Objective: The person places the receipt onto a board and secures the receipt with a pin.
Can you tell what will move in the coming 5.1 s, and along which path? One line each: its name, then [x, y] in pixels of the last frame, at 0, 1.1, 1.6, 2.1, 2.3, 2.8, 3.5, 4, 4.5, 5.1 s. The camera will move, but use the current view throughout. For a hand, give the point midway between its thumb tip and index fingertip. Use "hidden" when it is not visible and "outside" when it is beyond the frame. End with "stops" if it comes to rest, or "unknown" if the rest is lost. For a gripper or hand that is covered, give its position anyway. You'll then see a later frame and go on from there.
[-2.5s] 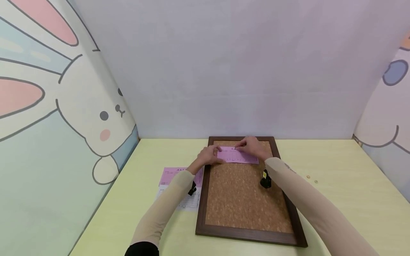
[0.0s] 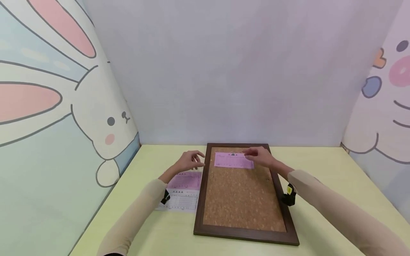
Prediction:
pink receipt: [184, 181] [184, 181] [184, 181] [180, 179] [181, 178] [180, 179] [175, 173] [177, 167] [184, 169] [188, 173]
left hand: [204, 163] [161, 179] [163, 179] [164, 180] [165, 179] [162, 178] [154, 172] [155, 169] [161, 171] [165, 175]
right hand: [246, 155] [240, 167] [236, 172] [232, 174] [231, 173] [228, 172] [224, 173] [215, 173] [203, 172] [208, 172]

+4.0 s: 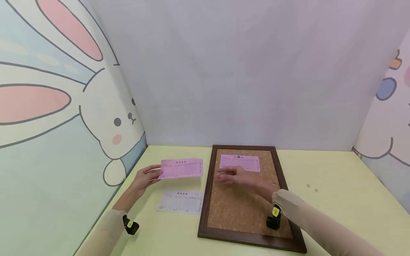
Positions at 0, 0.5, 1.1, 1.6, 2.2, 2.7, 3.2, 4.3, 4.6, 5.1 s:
pink receipt: [181, 169] [188, 171] [193, 175] [198, 175] [209, 174] [216, 175] [223, 176] [234, 178] [236, 178] [238, 180]
left hand: [160, 170] [166, 172] [170, 176] [175, 176] [186, 175] [194, 174] [201, 175] [212, 177] [213, 177] [216, 178]
right hand: [220, 176] [207, 175] [213, 174] [218, 174] [231, 173] [238, 175] [247, 177] [257, 178] [258, 179] [261, 180]

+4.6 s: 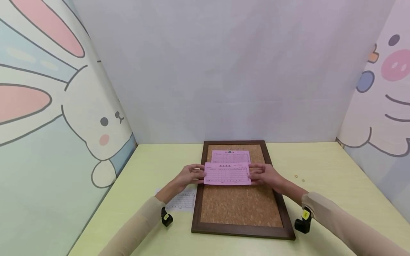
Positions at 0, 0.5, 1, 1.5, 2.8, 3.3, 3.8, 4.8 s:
left hand: [205, 173] [209, 174] [210, 175] [211, 175] [212, 176] [214, 177] [217, 179] [219, 179]
right hand: [250, 173] [252, 174] [253, 177] [253, 177] [259, 178] [257, 179] [255, 179] [287, 163]

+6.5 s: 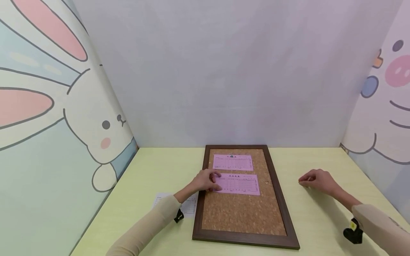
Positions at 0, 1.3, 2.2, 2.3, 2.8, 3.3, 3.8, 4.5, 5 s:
metal thumbtack: [299, 182] [299, 180] [286, 177] [284, 177] [280, 174] [272, 174] [262, 177] [247, 190] [248, 191]
right hand: [304, 185] [303, 183] [290, 180] [288, 180] [283, 178] [275, 177] [264, 180] [249, 193] [250, 194]

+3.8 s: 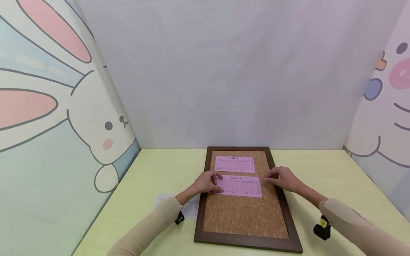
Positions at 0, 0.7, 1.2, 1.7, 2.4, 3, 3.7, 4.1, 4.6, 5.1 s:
metal thumbtack: [264, 179] [249, 192] [250, 193] [252, 192] [252, 195] [252, 193] [250, 195] [248, 184] [245, 178] [243, 177]
right hand: [266, 182] [251, 195] [253, 196] [254, 196] [254, 199] [254, 197] [252, 198] [251, 187] [247, 180] [246, 180]

